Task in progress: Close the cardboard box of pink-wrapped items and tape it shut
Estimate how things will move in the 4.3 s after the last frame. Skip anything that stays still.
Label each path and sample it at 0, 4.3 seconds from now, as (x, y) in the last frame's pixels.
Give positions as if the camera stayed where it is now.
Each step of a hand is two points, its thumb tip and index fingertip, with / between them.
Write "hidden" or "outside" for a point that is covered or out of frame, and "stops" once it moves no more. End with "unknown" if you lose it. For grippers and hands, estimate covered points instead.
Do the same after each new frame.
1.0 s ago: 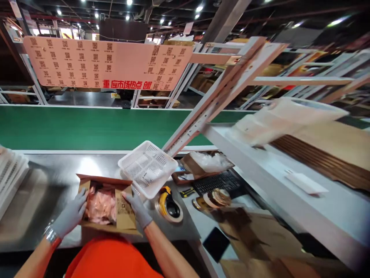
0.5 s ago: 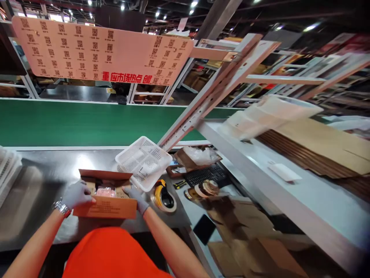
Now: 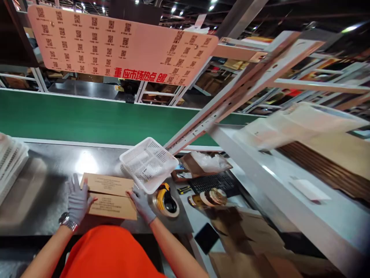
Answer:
yellow tape dispenser with tape roll: (166, 202) (119, 194)
right hand: (127, 188)/(130, 194) (127, 204)/(120, 191)

